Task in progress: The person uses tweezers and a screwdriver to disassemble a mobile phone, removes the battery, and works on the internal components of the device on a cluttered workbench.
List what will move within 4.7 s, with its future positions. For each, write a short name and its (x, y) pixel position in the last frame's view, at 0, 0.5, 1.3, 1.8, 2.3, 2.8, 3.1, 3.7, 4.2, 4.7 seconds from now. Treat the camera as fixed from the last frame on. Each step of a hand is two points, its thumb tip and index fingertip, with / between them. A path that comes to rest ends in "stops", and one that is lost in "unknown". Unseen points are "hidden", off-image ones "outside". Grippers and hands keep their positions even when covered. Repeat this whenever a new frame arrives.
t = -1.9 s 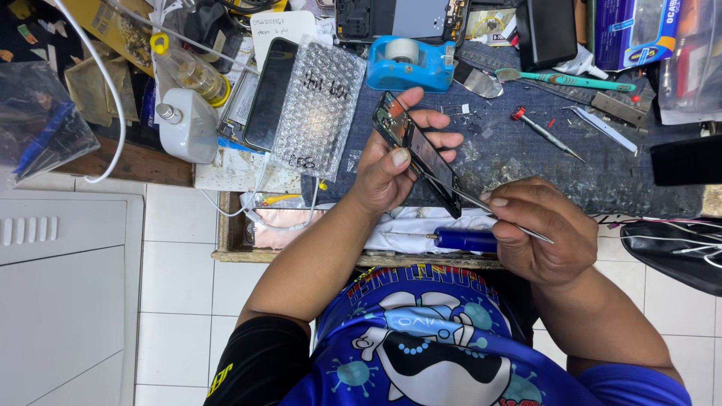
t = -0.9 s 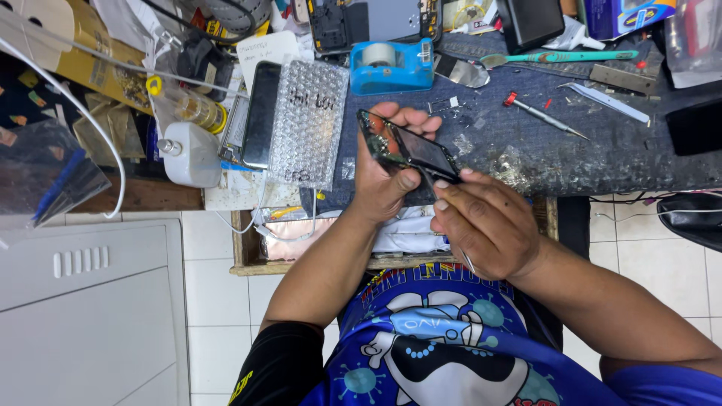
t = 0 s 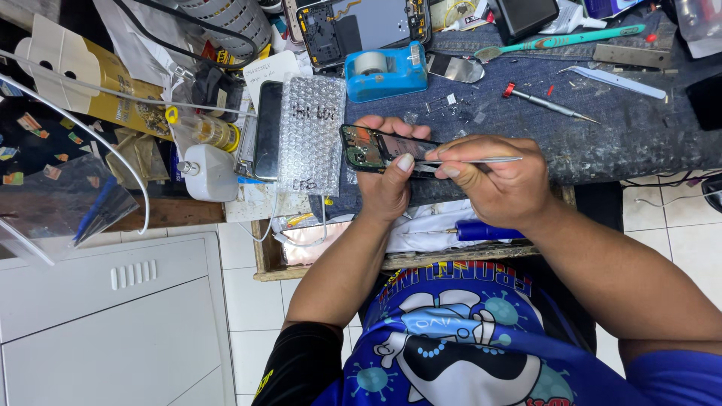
thin metal pry tool: (472, 161) (496, 195) (473, 246) (496, 227) (502, 159) (514, 195) (509, 221) (512, 173) (505, 206) (499, 227)
right hand: (443, 166)/(442, 157) (472, 196)/(474, 187) (434, 200)/(445, 192) (453, 205)/(458, 198) (460, 170)/(461, 162) (486, 195)/(484, 180) (477, 212)/(478, 205) (473, 177)/(471, 172) (473, 199)/(467, 180) (459, 199)/(465, 191)

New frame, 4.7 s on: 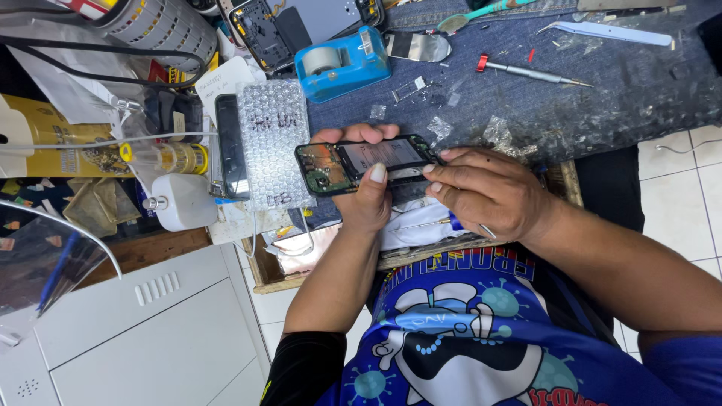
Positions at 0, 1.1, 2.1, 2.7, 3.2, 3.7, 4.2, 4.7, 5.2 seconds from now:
flat phone battery: (381, 156) (379, 153) (378, 151) (373, 152) (377, 148) (376, 151) (375, 154) (369, 151) (366, 146)
thin metal pry tool: (478, 223) (461, 156) (452, 212) (438, 160) (475, 189) (443, 207) (435, 212) (416, 184) (405, 146)
left hand: (380, 167)/(340, 129) (380, 165)/(340, 129) (381, 162)/(343, 129) (380, 166)/(344, 129) (343, 183)/(340, 122) (337, 189)/(340, 124) (343, 191)/(341, 128) (368, 160)/(345, 131) (358, 159)/(340, 124)
right hand: (434, 197)/(438, 189) (429, 164)/(437, 157) (400, 199)/(406, 187) (398, 169)/(403, 160) (420, 195)/(420, 175) (403, 212)/(408, 193) (407, 215)/(397, 198) (384, 186)/(381, 173) (377, 163)/(380, 151)

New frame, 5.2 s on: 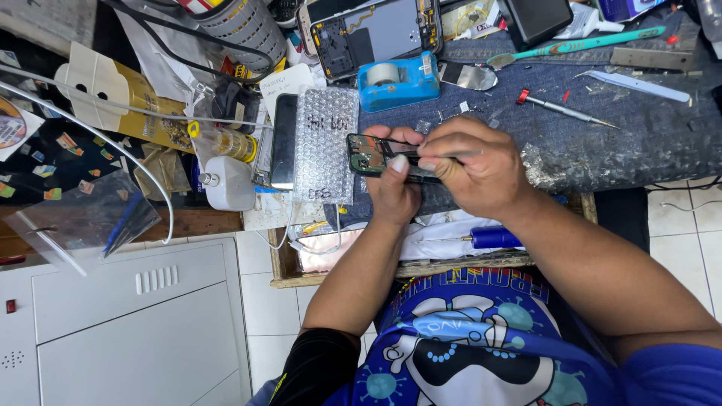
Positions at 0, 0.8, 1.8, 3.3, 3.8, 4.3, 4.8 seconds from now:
black opened smartphone: (397, 157) (397, 169) (483, 273) (441, 184) (426, 130) (420, 152) (420, 152)
flat phone battery: (406, 151) (417, 167) (496, 272) (472, 197) (537, 142) (513, 163) (580, 163)
thin metal pry tool: (442, 155) (481, 144) (491, 135) stops
left hand: (398, 161)/(384, 130) (381, 183)/(384, 108) (509, 296)/(475, 216) (464, 234)/(447, 170) (442, 171)/(400, 120) (505, 182)/(503, 170) (526, 174)/(513, 174)
right hand: (420, 162)/(425, 151) (471, 182)/(457, 144) (500, 291)/(491, 262) (468, 211)/(472, 212) (544, 155)/(532, 145) (518, 176)/(514, 170) (587, 148)/(585, 128)

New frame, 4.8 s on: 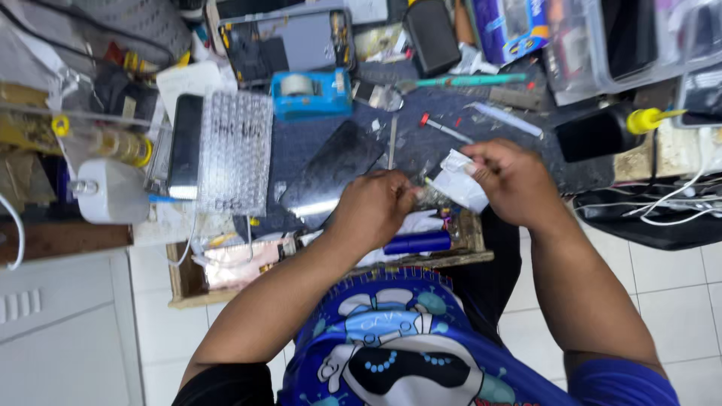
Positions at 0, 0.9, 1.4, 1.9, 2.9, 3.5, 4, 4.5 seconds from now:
flat phone battery: (460, 182) (448, 180) (451, 167) (455, 153) (450, 153) (453, 157) (458, 157) (461, 165)
red-capped precision screwdriver: (449, 132) (449, 132) (449, 132) (449, 132) (501, 116) (511, 163) hidden hidden
left hand: (420, 191)/(410, 190) (434, 180)/(434, 158) (432, 173)/(426, 137) (430, 165)/(429, 155) (428, 172)/(428, 133) (448, 175)/(452, 145) (441, 191)/(457, 159) (452, 183)/(458, 157)
right hand: (465, 169)/(463, 152) (465, 159)/(470, 166) (463, 144)/(468, 154) (581, 109)/(571, 124) (508, 134)/(510, 117) (519, 136)/(517, 131) (493, 134)/(493, 142) (495, 123)/(495, 133)

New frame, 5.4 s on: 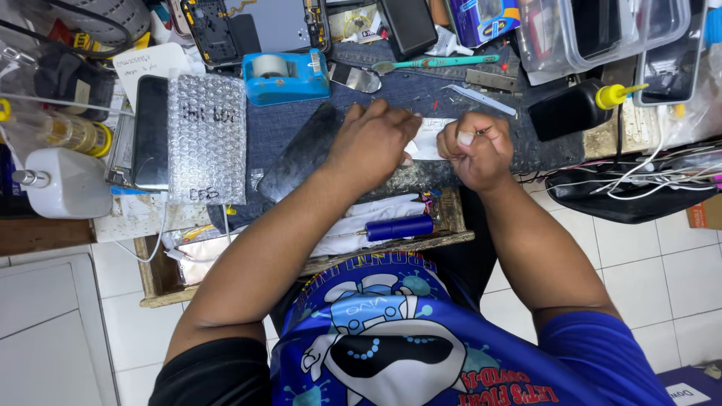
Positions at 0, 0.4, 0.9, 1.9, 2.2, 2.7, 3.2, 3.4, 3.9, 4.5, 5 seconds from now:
flat phone battery: (429, 139) (418, 150) (412, 157) (431, 140) (443, 132) (434, 141) (433, 150) (426, 132) (421, 138) (413, 142) (403, 142)
red-capped precision screwdriver: hidden hidden hidden (503, 140) (504, 142) (466, 150) hidden hidden hidden hidden hidden
left hand: (405, 164)/(418, 119) (406, 173)/(418, 105) (405, 168)/(406, 88) (416, 156)/(415, 116) (426, 138)/(424, 116) (416, 185)/(422, 151) (411, 179)/(421, 153) (408, 155)/(414, 137) (402, 156)/(411, 131) (402, 161)/(408, 109) (391, 161)/(397, 122)
right hand: (467, 140)/(469, 148) (443, 144)/(447, 152) (425, 128)/(428, 140) (584, 108)/(563, 135) (586, 115)/(564, 142) (503, 121)/(503, 138) (480, 124)/(480, 135) (471, 122)/(472, 134) (458, 127)/(462, 138) (442, 114)/(447, 129) (423, 128)/(432, 140)

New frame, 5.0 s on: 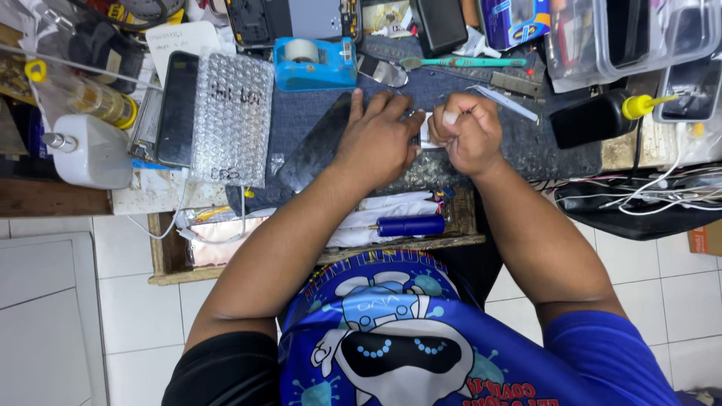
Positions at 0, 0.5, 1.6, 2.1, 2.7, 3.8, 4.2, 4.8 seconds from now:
black opened smartphone: (316, 142) (316, 142) (316, 142) (316, 142) (316, 142) (316, 142) (316, 142) (345, 115)
flat phone battery: (426, 131) hidden (434, 129) (447, 134) (452, 132) (432, 129) (439, 121) (445, 110)
red-capped precision screwdriver: hidden hidden hidden hidden hidden hidden (441, 139) (519, 154)
left hand: (412, 150)/(421, 110) (409, 153)/(418, 112) (414, 156)/(418, 118) (415, 155)/(418, 113) (415, 155)/(418, 112) (415, 155)/(417, 108) (419, 138)/(420, 109) (355, 159)/(320, 102)
right hand: (450, 117)/(457, 130) (438, 129)/(443, 142) (431, 87)/(436, 99) (477, 81)/(476, 92) (476, 90)/(481, 103) (457, 130)/(463, 144) (485, 112)/(482, 125) (601, 141)/(577, 166)

